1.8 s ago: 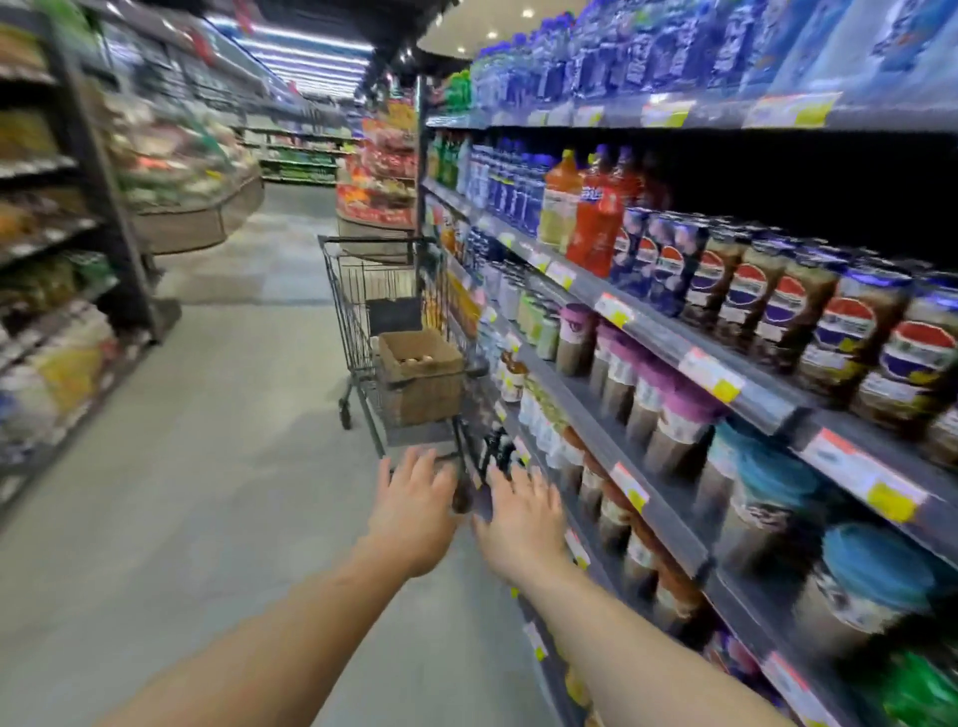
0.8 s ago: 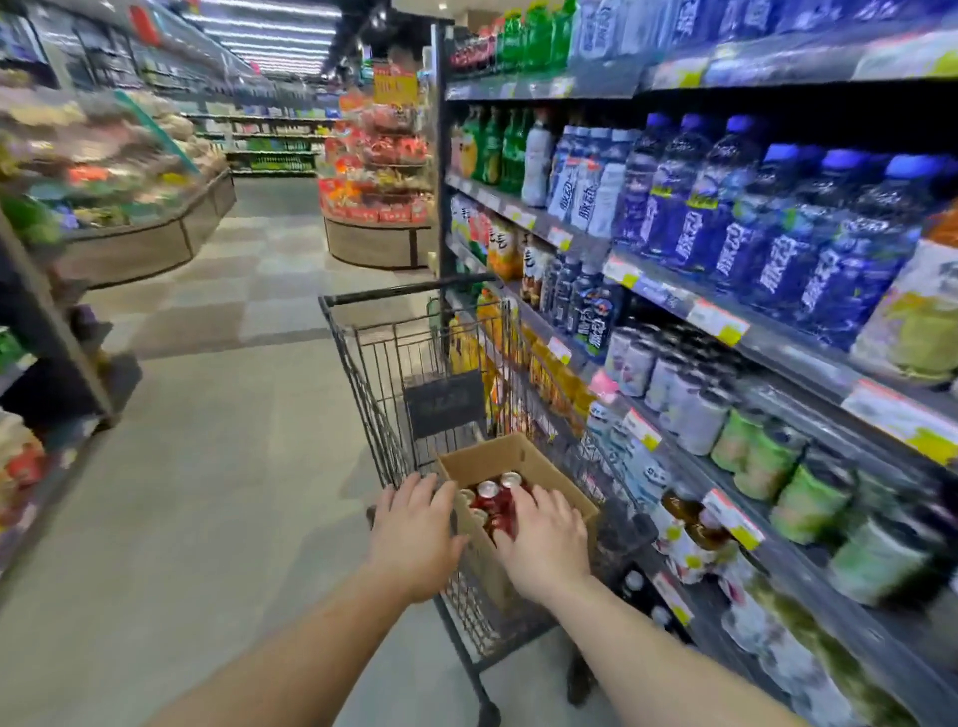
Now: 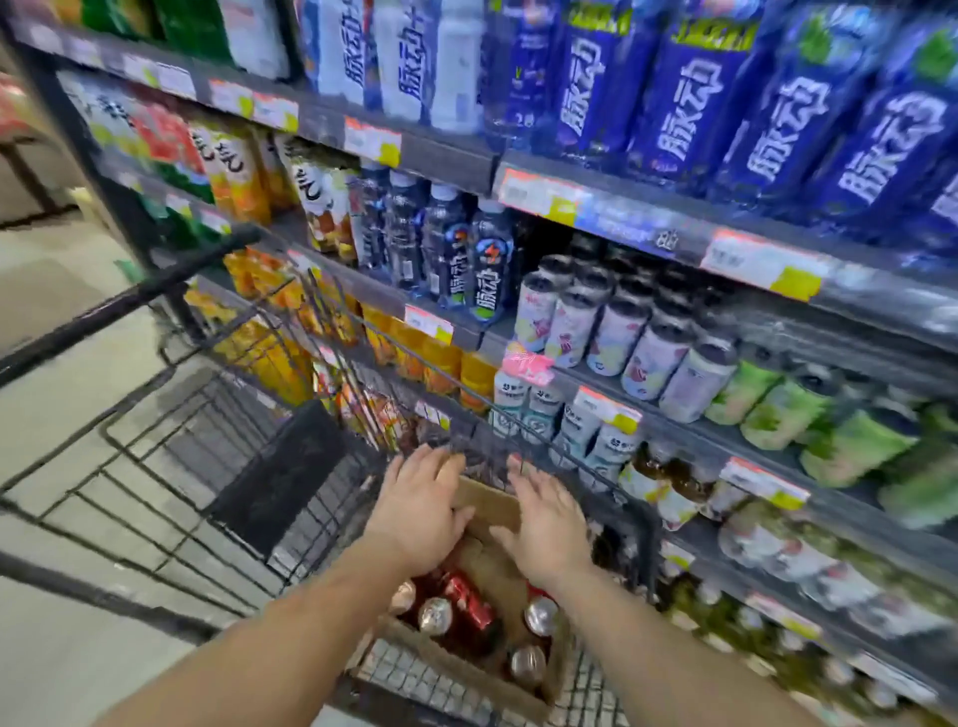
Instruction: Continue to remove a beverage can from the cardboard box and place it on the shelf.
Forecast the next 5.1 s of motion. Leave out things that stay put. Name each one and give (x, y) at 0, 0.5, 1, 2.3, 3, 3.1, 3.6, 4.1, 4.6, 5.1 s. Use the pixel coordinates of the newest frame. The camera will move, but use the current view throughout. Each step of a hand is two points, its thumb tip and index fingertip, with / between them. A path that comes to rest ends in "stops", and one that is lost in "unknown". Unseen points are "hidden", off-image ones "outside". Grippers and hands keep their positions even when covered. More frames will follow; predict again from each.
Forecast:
red cola can: (469, 601) (469, 601) (457, 590) (438, 509) (418, 504) (421, 500) (457, 460) outside hidden hidden
red cola can: (437, 621) (437, 621) (437, 621) (437, 621) (451, 604) (459, 588) (525, 515) outside hidden hidden
left hand: (471, 503)/(461, 446) (445, 512)/(442, 473) (435, 525)/(433, 492) (445, 550)/(442, 488) (424, 545)/(422, 483) (427, 543)/(425, 479) (466, 513)/(460, 440) outside/(941, 602) unknown
right hand: (490, 523)/(511, 465) (462, 568)/(486, 530) (441, 605)/(459, 591) (462, 591)/(481, 523) (447, 639)/(450, 575) (451, 621)/(462, 559) (496, 548)/(539, 489) outside unknown

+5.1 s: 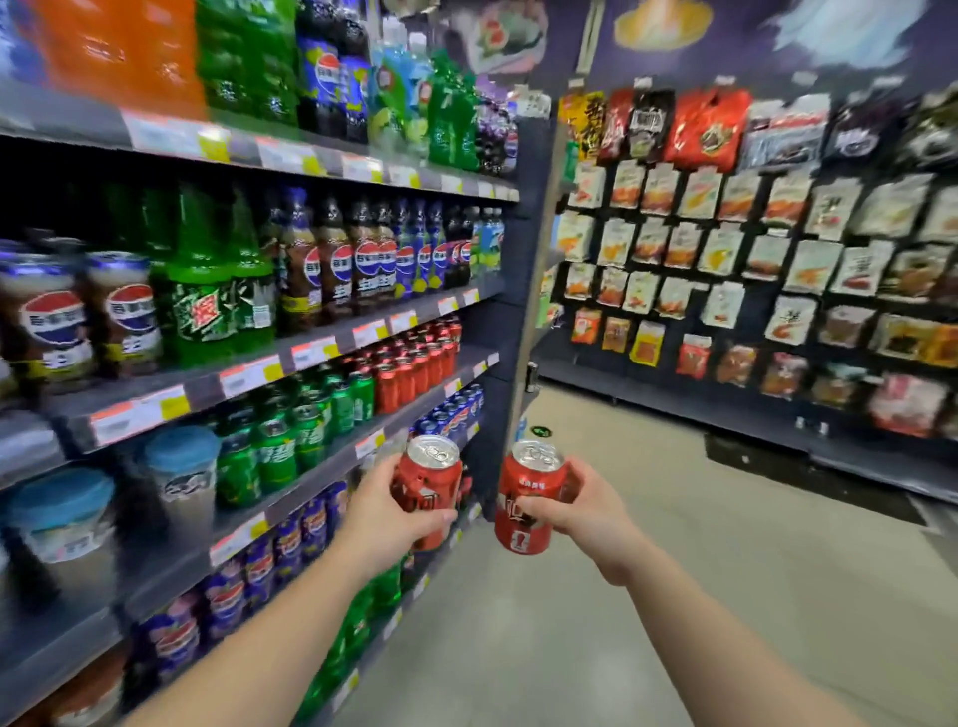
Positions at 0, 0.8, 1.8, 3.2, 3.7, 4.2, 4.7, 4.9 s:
red cola can: (428, 489) (521, 340) (461, 341) (455, 345) stops
red cola can: (528, 496) (582, 327) (479, 327) (460, 333) stops
left hand: (457, 519)/(426, 464) (540, 348)/(521, 330) (476, 346)/(460, 335) (471, 352)/(457, 343) (468, 352)/(455, 347) (470, 350)/(447, 346) (473, 335)/(455, 328) (463, 356)/(439, 346)
right hand: (519, 513)/(529, 467) (575, 334)/(576, 318) (477, 336)/(472, 324) (463, 345)/(460, 334) (469, 347)/(463, 340) (472, 350)/(458, 340) (471, 334)/(462, 330) (456, 355)/(443, 348)

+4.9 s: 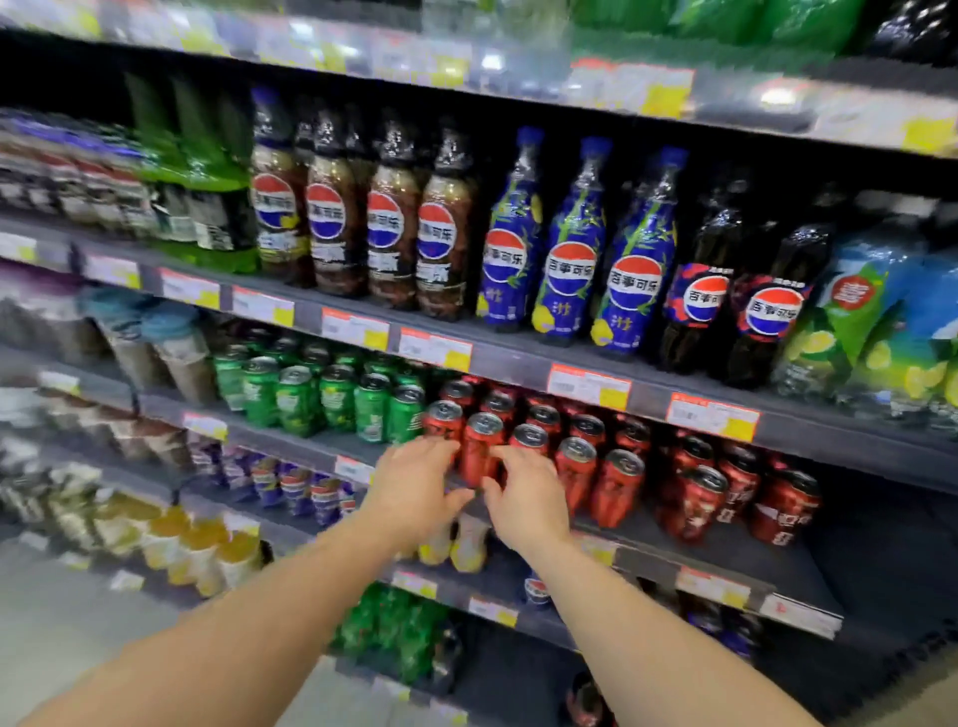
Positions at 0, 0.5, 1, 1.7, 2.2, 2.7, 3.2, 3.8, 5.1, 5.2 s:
left hand: (476, 484)/(462, 433) outside outside outside outside outside outside outside outside outside
right hand: (487, 476)/(491, 445) outside/(32, 389) outside outside outside outside outside outside outside outside

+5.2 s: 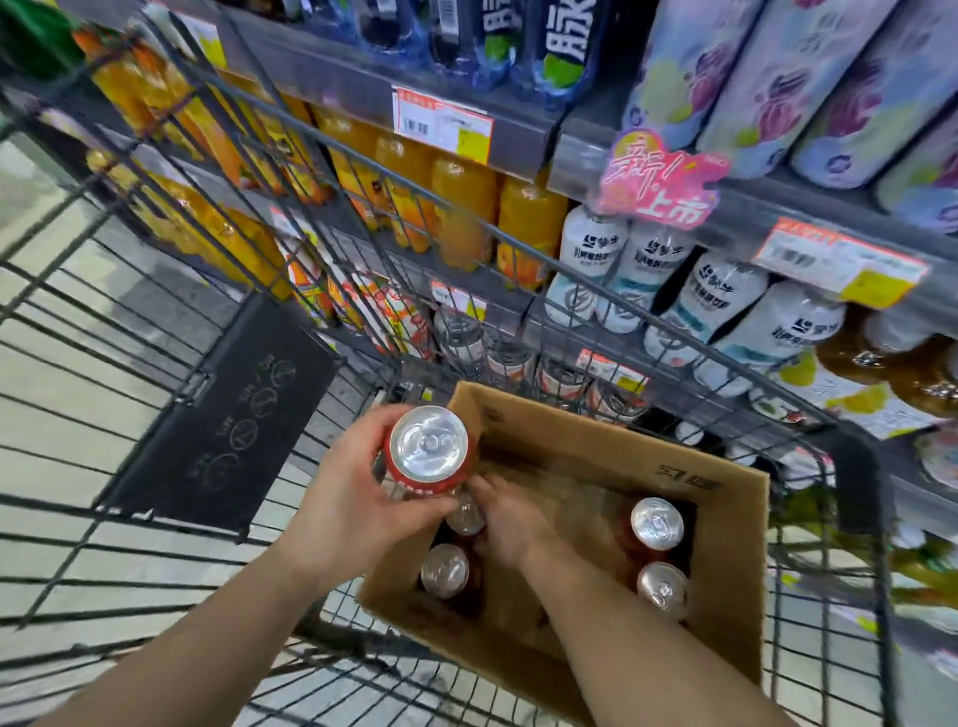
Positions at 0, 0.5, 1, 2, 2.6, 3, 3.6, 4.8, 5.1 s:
red cola can: (428, 453) (497, 446) outside hidden hidden hidden hidden hidden hidden
red cola can: (465, 516) (578, 515) hidden hidden hidden hidden hidden hidden hidden
left hand: (456, 514)/(432, 426) (530, 539)/(498, 407) unknown
right hand: (472, 541)/(460, 478) (555, 572)/(580, 457) unknown

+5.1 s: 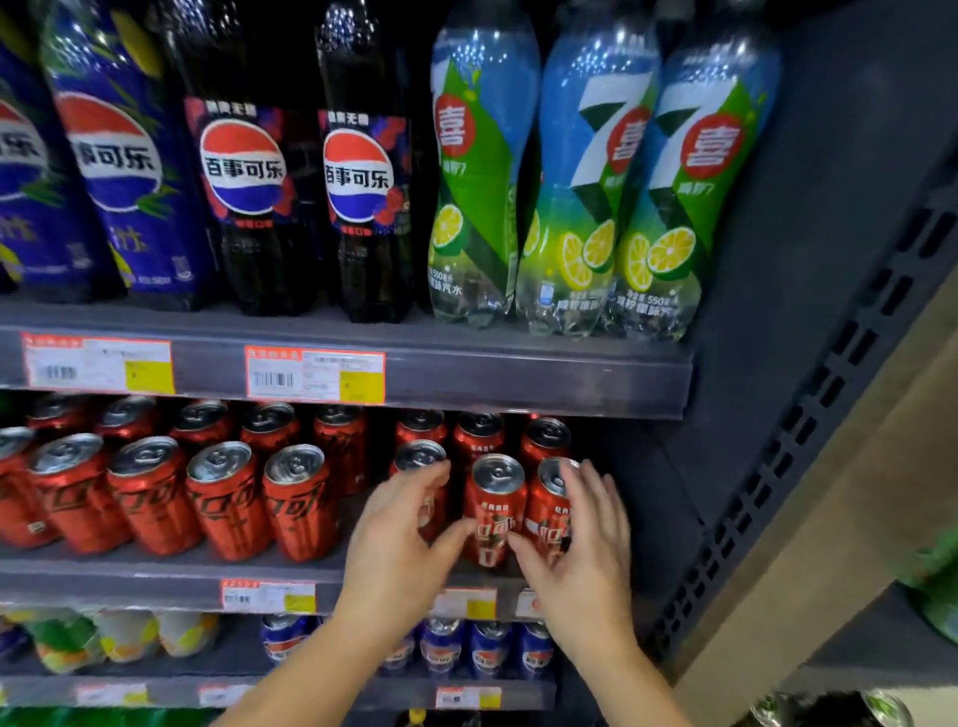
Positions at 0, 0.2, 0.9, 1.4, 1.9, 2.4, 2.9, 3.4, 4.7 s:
red cola can: (421, 480) (421, 480) (420, 502) stops
red cola can: (552, 505) (540, 482) (545, 539) (554, 526) stops
left hand: (476, 526)/(453, 470) (479, 524)/(459, 446) (458, 540)/(453, 455) (424, 440)/(425, 415) (447, 444)/(456, 405) (404, 427)/(419, 401) (386, 434)/(411, 405) (401, 437)/(420, 399) (457, 436)/(485, 424)
right hand: (509, 531)/(559, 455) (475, 536)/(503, 456) (476, 532)/(498, 458) (539, 421)/(534, 405) (490, 454)/(490, 407) (501, 432)/(497, 403) (523, 429)/(484, 424) (562, 431)/(525, 415) (532, 439)/(521, 430)

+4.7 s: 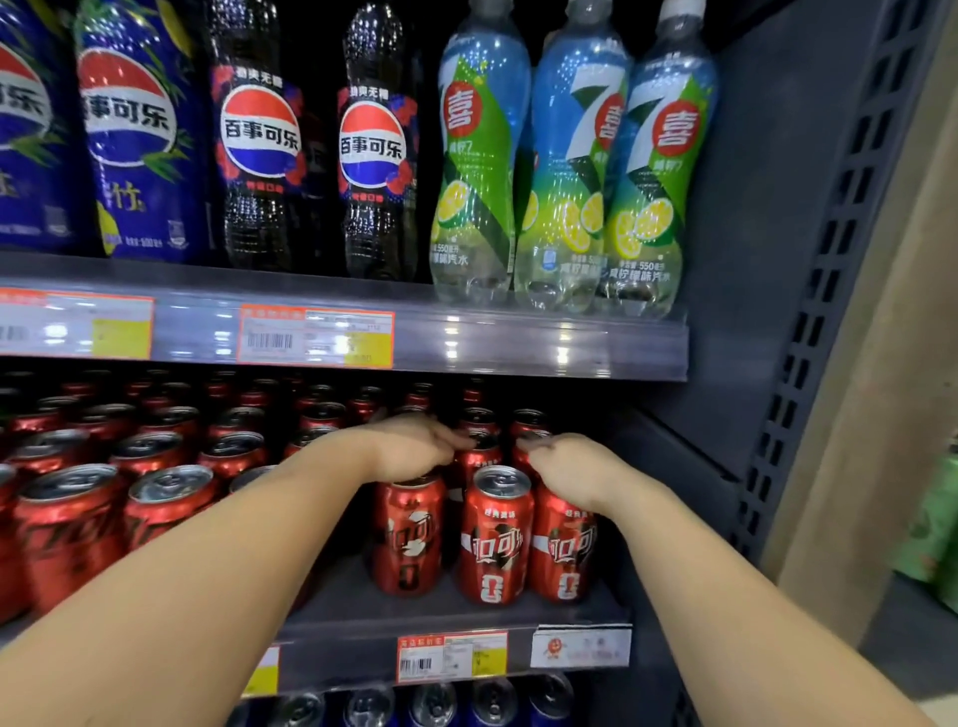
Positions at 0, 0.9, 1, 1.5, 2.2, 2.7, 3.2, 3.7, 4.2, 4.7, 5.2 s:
red cola can: (409, 532) (409, 532) (409, 532) (409, 532) (409, 532) (409, 532) (406, 529) (408, 526) (410, 526) (406, 560) (412, 556)
red cola can: (531, 450) hidden hidden hidden hidden (541, 447) (512, 446) (527, 441) hidden hidden hidden
red cola can: (563, 543) (563, 543) (563, 543) (563, 543) (563, 543) (563, 543) (563, 543) (563, 543) (555, 544) (555, 524) (546, 481)
left hand: (450, 453)/(476, 444) (423, 437)/(453, 434) (408, 427)/(438, 420) (382, 475)/(402, 436) (371, 468)/(391, 425) (455, 465)/(448, 426) (445, 516)/(441, 439) (423, 543)/(441, 437) (429, 546)/(442, 436) (481, 577)/(505, 460) (471, 573)/(497, 472)
right hand: (531, 446)/(515, 446) (506, 434)/(484, 424) (497, 434)/(472, 424) (498, 441)/(477, 436) (454, 442)/(435, 436) (545, 455)/(538, 470) (516, 445)/(510, 437) (487, 460)/(503, 445) (483, 475)/(500, 450) (531, 572)/(559, 488) (549, 519)/(575, 433)

